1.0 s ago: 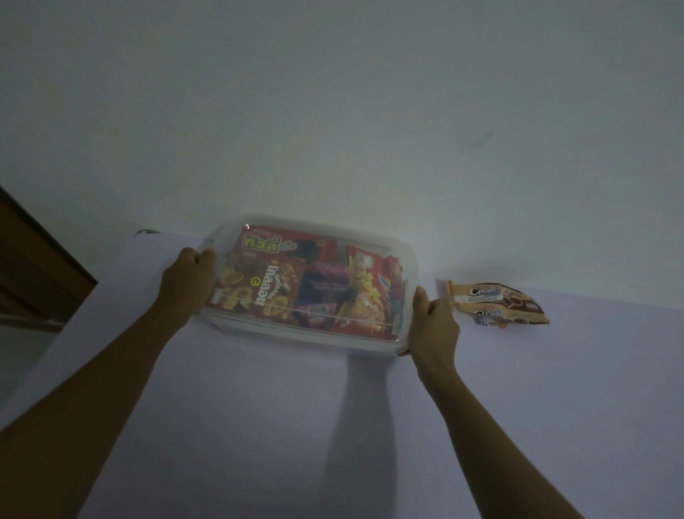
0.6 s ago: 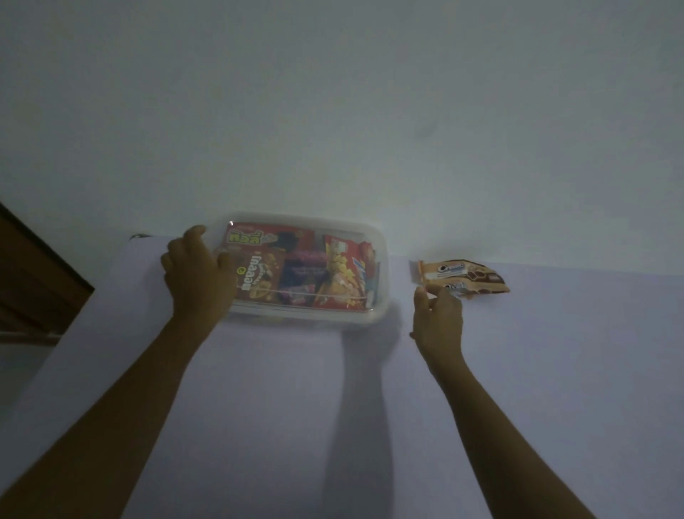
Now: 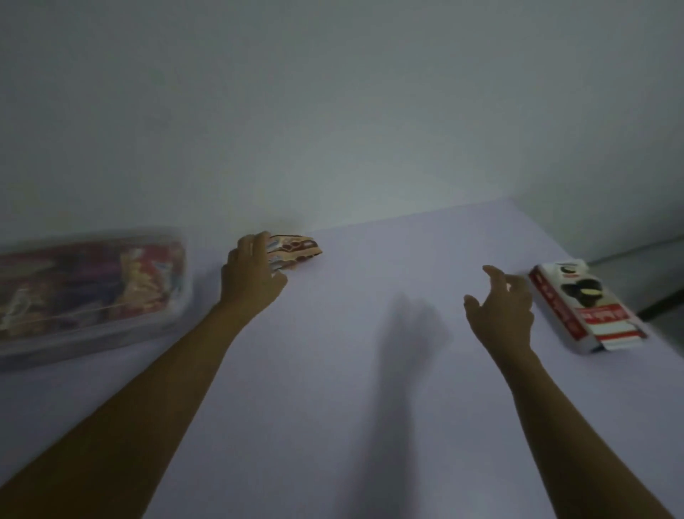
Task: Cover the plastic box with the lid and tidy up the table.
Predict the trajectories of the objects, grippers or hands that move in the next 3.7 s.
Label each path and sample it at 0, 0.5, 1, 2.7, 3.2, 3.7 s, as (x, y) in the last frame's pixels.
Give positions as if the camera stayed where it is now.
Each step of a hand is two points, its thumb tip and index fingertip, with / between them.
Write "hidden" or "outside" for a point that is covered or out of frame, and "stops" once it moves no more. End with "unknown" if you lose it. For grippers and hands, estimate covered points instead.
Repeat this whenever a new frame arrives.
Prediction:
tan and brown snack wrapper: (284, 251) (279, 253) (411, 240) hidden outside outside
red and white Choco Pie carton: (586, 306) (586, 306) (586, 303) hidden outside outside
left hand: (283, 276)/(269, 234) (304, 260)/(307, 236) (411, 249)/(403, 231) unknown
right hand: (475, 298)/(496, 269) (538, 295)/(562, 259) (548, 300)/(571, 263) unknown

